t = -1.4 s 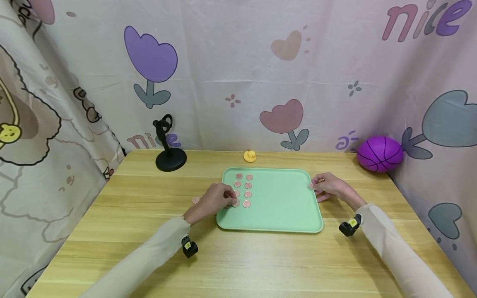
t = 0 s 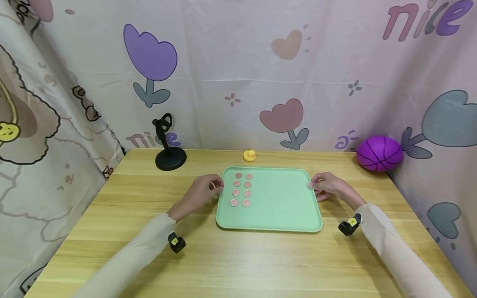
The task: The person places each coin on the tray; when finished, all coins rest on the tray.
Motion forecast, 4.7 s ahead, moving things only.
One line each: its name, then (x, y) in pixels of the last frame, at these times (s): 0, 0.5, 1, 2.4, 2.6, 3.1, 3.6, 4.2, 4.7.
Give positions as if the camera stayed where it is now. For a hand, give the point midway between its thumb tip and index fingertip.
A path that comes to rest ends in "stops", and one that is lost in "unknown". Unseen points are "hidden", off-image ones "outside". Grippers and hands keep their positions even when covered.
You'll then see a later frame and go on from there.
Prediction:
left hand: (217, 189) (196, 197) (191, 198) (201, 193) (215, 195) (239, 211) (241, 215) (237, 204) (205, 199)

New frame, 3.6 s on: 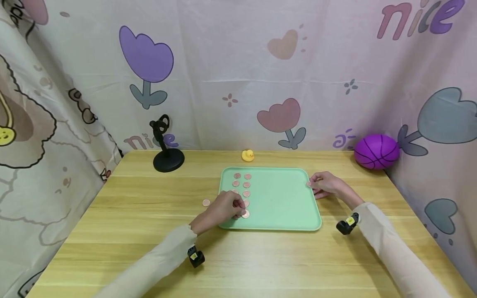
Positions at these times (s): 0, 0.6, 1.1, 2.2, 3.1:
copper coin: (206, 202) (206, 202) (206, 202) hidden (232, 215)
left hand: (240, 215) (236, 204) (203, 200) (210, 196) (228, 214)

